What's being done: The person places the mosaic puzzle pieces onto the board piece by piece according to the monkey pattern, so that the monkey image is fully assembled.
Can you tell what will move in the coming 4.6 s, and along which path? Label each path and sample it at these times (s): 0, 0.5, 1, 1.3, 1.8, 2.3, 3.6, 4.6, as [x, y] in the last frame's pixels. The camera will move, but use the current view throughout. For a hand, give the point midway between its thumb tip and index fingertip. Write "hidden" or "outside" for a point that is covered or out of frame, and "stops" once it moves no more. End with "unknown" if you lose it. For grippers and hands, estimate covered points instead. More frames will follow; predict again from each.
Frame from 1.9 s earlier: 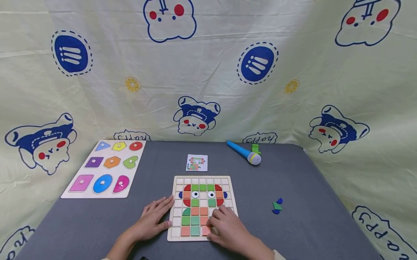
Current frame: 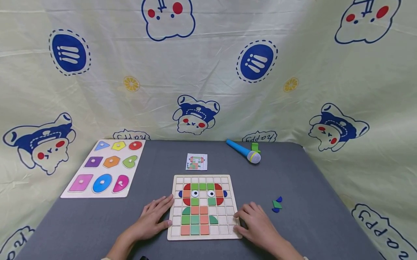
green quarter-circle tile: [277, 204] [277, 204] [277, 205] [275, 204] [268, 200] [267, 201] [267, 209] [194, 226]
right hand: [241, 222] [275, 211] [287, 210] [285, 210] [276, 206] [274, 200] [274, 209] [202, 225]

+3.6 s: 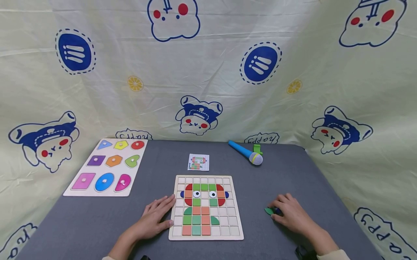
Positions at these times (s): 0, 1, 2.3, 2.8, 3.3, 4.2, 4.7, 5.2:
green quarter-circle tile: [269, 211] [196, 227] [178, 230] stops
blue semicircle tile: [278, 212] [278, 212] [278, 212] [278, 212] [278, 211] [278, 211] [266, 209] [223, 212]
right hand: [276, 211] [203, 225] [188, 228] [232, 212] [277, 210] [282, 212] [270, 209] [228, 212]

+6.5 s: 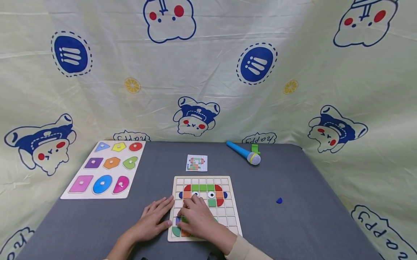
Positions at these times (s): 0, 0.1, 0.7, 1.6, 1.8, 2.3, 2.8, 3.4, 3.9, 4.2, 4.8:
blue semicircle tile: [279, 201] [279, 201] [279, 201] [279, 201] [279, 201] [279, 201] [280, 201] [280, 201] [265, 199] [242, 202] [193, 212]
right hand: [186, 218] [187, 219] [185, 224] [241, 204] [260, 202] [284, 201] [285, 201] [284, 201] [270, 199] [247, 201] [199, 211]

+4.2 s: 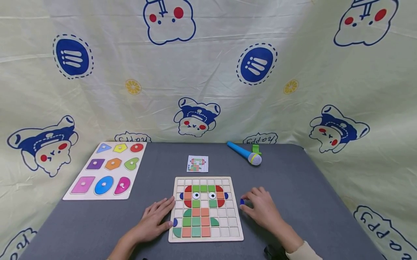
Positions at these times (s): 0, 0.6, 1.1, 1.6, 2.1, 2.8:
blue semicircle tile: [242, 202] [194, 213] [180, 211] [178, 212] stops
right hand: [247, 202] [200, 212] [186, 211] [185, 211] [186, 214] unknown

